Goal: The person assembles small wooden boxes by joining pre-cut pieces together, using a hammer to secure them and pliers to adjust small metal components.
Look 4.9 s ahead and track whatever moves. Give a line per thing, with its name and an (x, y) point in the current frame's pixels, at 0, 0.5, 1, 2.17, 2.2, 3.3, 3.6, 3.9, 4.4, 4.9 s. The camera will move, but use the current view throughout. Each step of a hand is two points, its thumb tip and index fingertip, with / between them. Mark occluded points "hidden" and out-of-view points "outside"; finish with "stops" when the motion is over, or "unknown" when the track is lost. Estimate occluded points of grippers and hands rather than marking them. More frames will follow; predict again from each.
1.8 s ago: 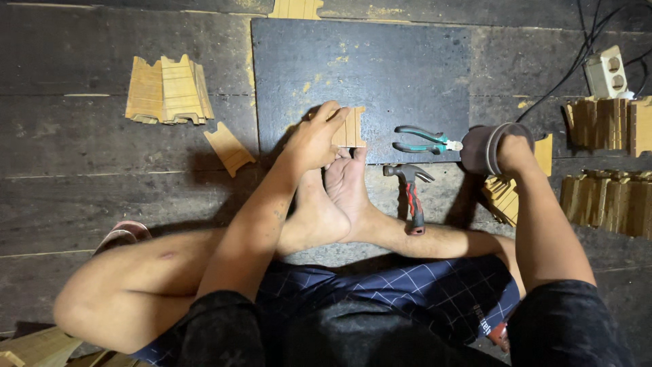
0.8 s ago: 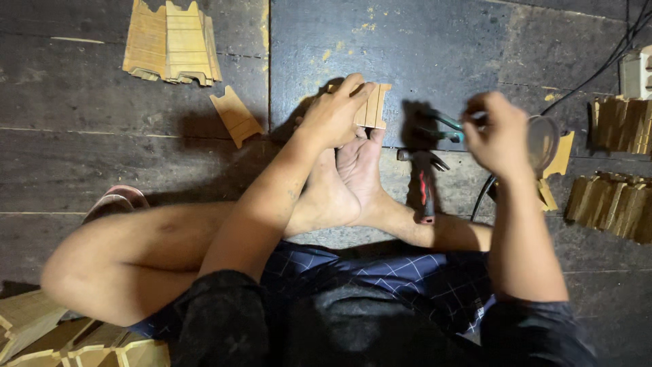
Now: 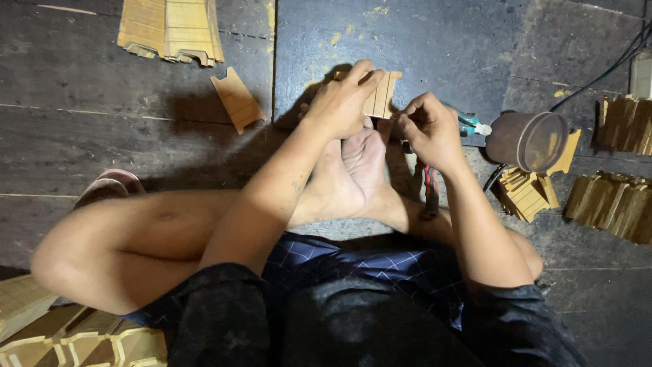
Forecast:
claw hammer with red and black handle: (429, 181) (429, 181) (429, 181) (429, 181) (429, 181) (430, 172) (441, 113) (422, 90) (415, 93) (416, 90)
left hand: (358, 119)/(381, 71) (360, 122)/(382, 71) (362, 122)/(382, 72) (360, 114)/(383, 74) (361, 115)/(383, 74) (353, 115)/(383, 70) (360, 119)/(382, 72) (365, 121)/(383, 77) (375, 116)/(380, 74) (373, 116)/(380, 69)
right hand: (404, 117)/(411, 117) (402, 125)/(409, 126) (400, 123)/(408, 125) (394, 113)/(386, 106) (394, 113)/(385, 106) (425, 190)/(434, 186) (398, 136)/(431, 125) (389, 114)/(415, 105) (382, 115)/(406, 106) (385, 115)/(410, 111)

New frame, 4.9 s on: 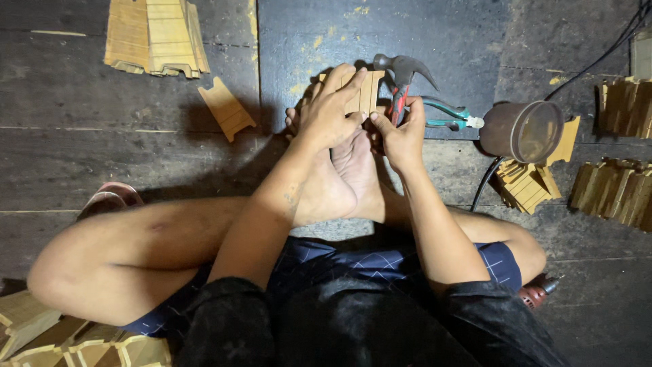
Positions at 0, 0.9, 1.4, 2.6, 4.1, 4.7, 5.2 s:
small wooden box assembly: (362, 93) (363, 94) (363, 91) (364, 98) (360, 106) (366, 87) (469, 193)
claw hammer with red and black handle: (400, 89) (403, 125) (413, 119) (400, 131) (396, 147) (433, 167) (428, 164)
left hand: (360, 117)/(364, 70) (346, 122)/(366, 73) (355, 125)/(367, 78) (351, 109)/(365, 68) (364, 107)/(360, 82) (355, 120)/(338, 42) (431, 230)/(417, 135)
right hand: (373, 115)/(397, 110) (408, 158)/(402, 123) (418, 156)/(414, 128) (410, 162)/(398, 132) (400, 173)/(393, 143) (420, 187)/(431, 152) (420, 183)/(432, 155)

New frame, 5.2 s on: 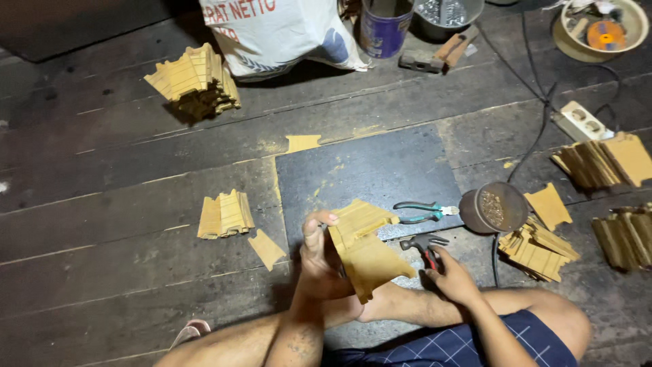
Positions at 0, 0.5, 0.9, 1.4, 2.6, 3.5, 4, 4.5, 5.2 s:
small wooden box assembly: (367, 248) (339, 210) (336, 215) (336, 215) (332, 217) (330, 215) (339, 217) stops
claw hammer with red and black handle: (429, 254) (428, 251) (428, 251) (428, 251) (428, 251) (428, 251) (428, 251) (429, 255) (342, 226)
left hand: (367, 281)/(312, 222) (345, 230)/(329, 187) (325, 236)/(321, 194) (323, 234)/(317, 201) (329, 233)/(327, 230) (327, 232)/(323, 230) (330, 234)/(323, 227) (333, 228)/(323, 222) (332, 228)/(320, 221)
right hand: (429, 273)/(432, 246) (479, 228)/(482, 214) (491, 212)/(491, 210) (494, 207)/(500, 205) (333, 222)/(337, 220) (334, 227)/(338, 223) (349, 231)/(351, 213) (430, 276)/(440, 259) (356, 250)/(341, 227)

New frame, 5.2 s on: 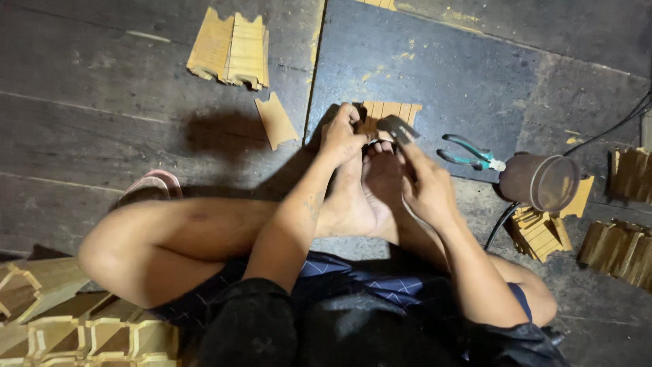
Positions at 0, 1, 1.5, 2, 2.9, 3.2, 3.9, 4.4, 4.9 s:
claw hammer with red and black handle: (401, 143) (397, 145) (391, 141) (397, 143) (454, 204) stops
teal-handled pliers: (474, 155) (474, 155) (474, 155) (474, 155) (474, 155) (457, 150) (484, 165) (417, 164) (392, 152)
left hand: (371, 134)/(358, 118) (362, 124)/(363, 111) (362, 129)/(363, 112) (368, 127)/(366, 118) (371, 137)/(372, 92) (368, 141)/(369, 98) stops
right hand: (401, 175)/(398, 142) (399, 180)/(396, 146) (397, 178)/(395, 144) (396, 178)/(396, 148) (442, 212)/(447, 199) (465, 179)/(473, 143) (461, 169)/(486, 169) (412, 197)/(426, 178) (393, 186)/(400, 165)

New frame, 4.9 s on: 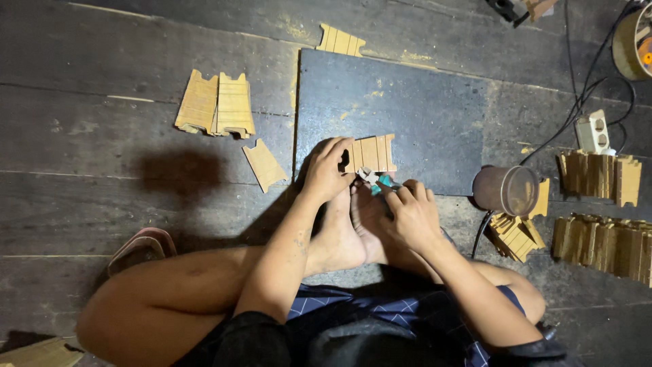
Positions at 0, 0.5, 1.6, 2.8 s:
small wooden box assembly: (371, 154) (370, 155) (372, 154) (400, 158)
teal-handled pliers: (378, 185) (376, 186) (374, 187) (445, 189)
left hand: (351, 177)/(353, 141) (352, 176)/(353, 141) (352, 176)/(353, 140) (392, 179)/(408, 142)
right hand: (383, 215)/(387, 195) (382, 222)/(390, 206) (374, 220)/(383, 208) (431, 205)/(442, 205)

